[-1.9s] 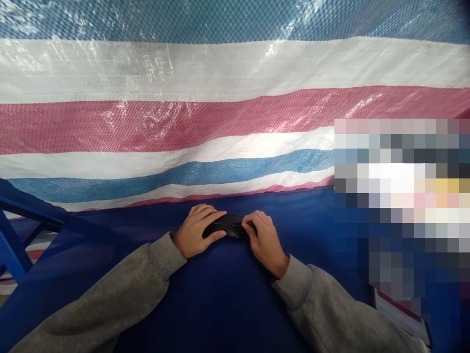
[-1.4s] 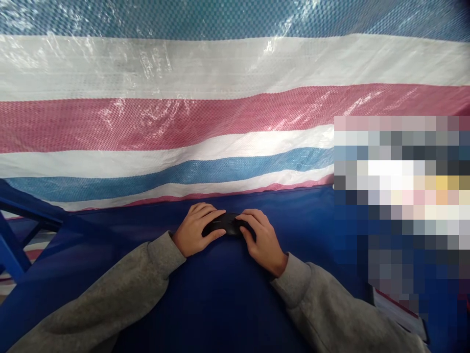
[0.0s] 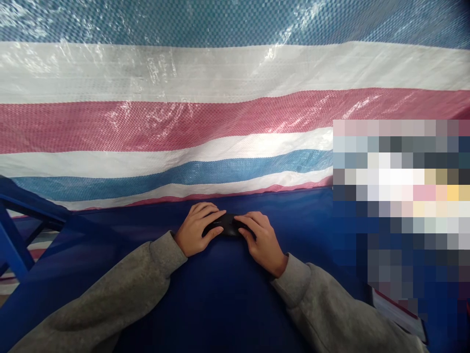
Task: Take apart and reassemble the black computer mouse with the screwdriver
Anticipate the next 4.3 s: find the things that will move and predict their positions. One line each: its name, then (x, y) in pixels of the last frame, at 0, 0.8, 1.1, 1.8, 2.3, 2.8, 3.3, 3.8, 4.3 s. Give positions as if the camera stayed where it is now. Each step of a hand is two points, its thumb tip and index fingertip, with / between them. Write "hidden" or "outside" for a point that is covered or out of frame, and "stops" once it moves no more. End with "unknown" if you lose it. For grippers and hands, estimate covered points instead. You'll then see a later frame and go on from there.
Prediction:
small purple-handled screwdriver: hidden hidden hidden (197, 235) (196, 203) (205, 198) (212, 200) stops
left hand: (222, 227)/(227, 213) (223, 228)/(225, 211) (222, 225)/(225, 210) (205, 203)/(206, 198) (202, 188)/(202, 178) (215, 189)/(219, 177) (205, 194)/(218, 183) (210, 191)/(215, 181) (211, 189)/(209, 185)
right hand: (243, 227)/(233, 219) (237, 229)/(235, 213) (239, 225)/(237, 212) (235, 234)/(230, 215) stops

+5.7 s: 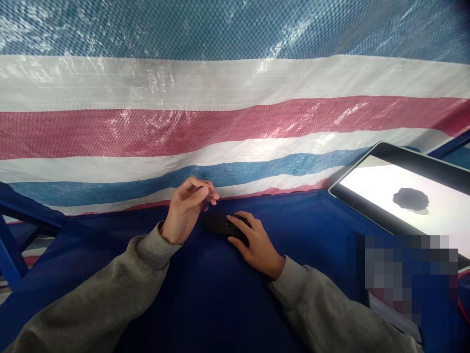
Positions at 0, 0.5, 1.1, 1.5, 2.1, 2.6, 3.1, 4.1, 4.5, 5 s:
left hand: (208, 189)/(204, 194) (200, 181)/(205, 183) (201, 182)/(200, 189) (203, 186)/(206, 184) (199, 182)/(203, 181) (208, 190)/(202, 192) (207, 188)/(211, 187) (201, 182)/(209, 193) (198, 179)/(208, 191) (197, 179)/(209, 190)

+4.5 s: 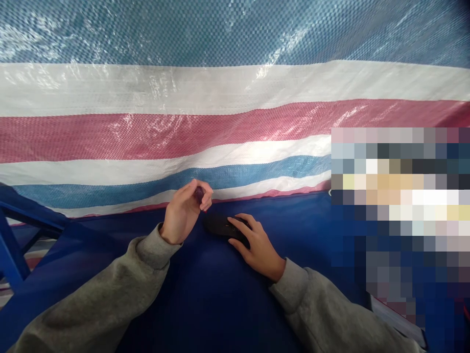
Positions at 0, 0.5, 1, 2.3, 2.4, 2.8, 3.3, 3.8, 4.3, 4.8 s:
left hand: (199, 182)/(209, 193) (198, 182)/(210, 192) (198, 182)/(210, 193) (205, 187)/(207, 191) (200, 182)/(210, 191) (200, 183)/(210, 189) (200, 182)/(213, 190) (200, 184)/(212, 191) (208, 190)/(209, 193) (212, 193)/(209, 194)

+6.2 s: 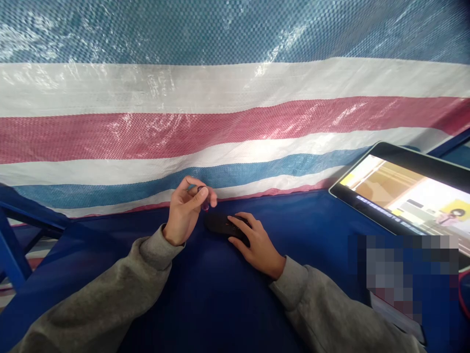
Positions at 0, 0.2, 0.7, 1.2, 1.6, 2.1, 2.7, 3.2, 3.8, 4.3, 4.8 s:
small purple-handled screwdriver: (204, 203) (201, 199) (205, 202) (202, 199) (202, 199) (202, 199) (204, 204) (205, 203) (201, 198) (201, 199) (190, 189)
left hand: (207, 188)/(206, 190) (196, 182)/(210, 189) (201, 185)/(208, 191) (196, 180)/(210, 190) (198, 181)/(210, 190) (197, 183)/(210, 192) (205, 189)/(207, 192) (202, 187)/(207, 191) (196, 183)/(209, 191) (195, 181)/(210, 190) (184, 171)/(199, 179)

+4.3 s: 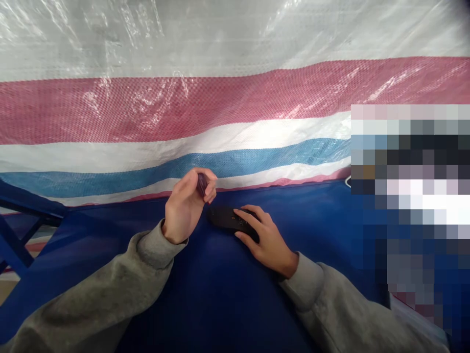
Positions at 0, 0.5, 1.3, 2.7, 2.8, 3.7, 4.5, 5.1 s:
black computer mouse body: (233, 220) (233, 221) (234, 224) (230, 228) (230, 228) (231, 234) stops
small purple-handled screwdriver: (203, 190) (191, 179) hidden (201, 200) (201, 200) hidden hidden hidden
black mouse top shell: hidden hidden hidden (230, 223) (230, 223) (230, 208) (230, 206) (233, 203)
orange and green circuit board: hidden hidden hidden hidden hidden (235, 230) (237, 225) (234, 217)
left hand: (196, 169)/(215, 180) (182, 157)/(201, 166) (208, 211)/(217, 201) (225, 239)/(229, 209) (226, 240)/(230, 207) (214, 210)/(218, 196) (212, 206)/(217, 196) (226, 224)/(226, 207)
right hand: (239, 231)/(234, 211) (239, 231)/(234, 211) (238, 233)/(234, 215) (237, 236)/(236, 213) (237, 236)/(236, 213) (247, 219)/(248, 196) (244, 227)/(241, 221) (238, 225)/(237, 206)

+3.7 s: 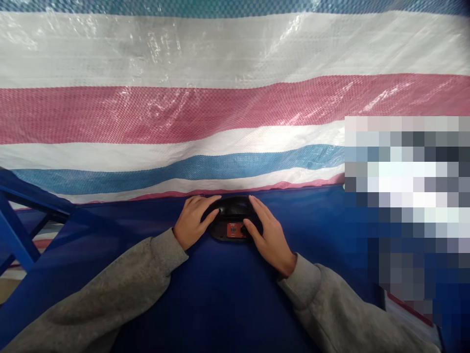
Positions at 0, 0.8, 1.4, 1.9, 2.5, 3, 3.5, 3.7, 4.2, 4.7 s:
orange and green circuit board: (236, 230) (238, 225) (236, 217) (235, 215) (235, 218) (234, 215) (235, 213) (235, 214) (234, 217) (235, 219)
left hand: (216, 210)/(221, 197) (215, 207)/(220, 197) (227, 224)/(227, 208) (229, 223)/(228, 205) (225, 219)/(223, 222) (226, 222)/(228, 203) (228, 222)/(229, 200) (229, 222)/(229, 204) (225, 220)/(222, 225) (231, 227)/(234, 209)
right hand: (248, 220)/(249, 197) (245, 227)/(242, 221) (240, 225)/(239, 207) (244, 222)/(244, 202) (244, 221)/(243, 220) (244, 222)/(245, 207) (246, 222)/(246, 206) (247, 222)/(246, 204) (244, 224)/(244, 207) (242, 225)/(243, 207)

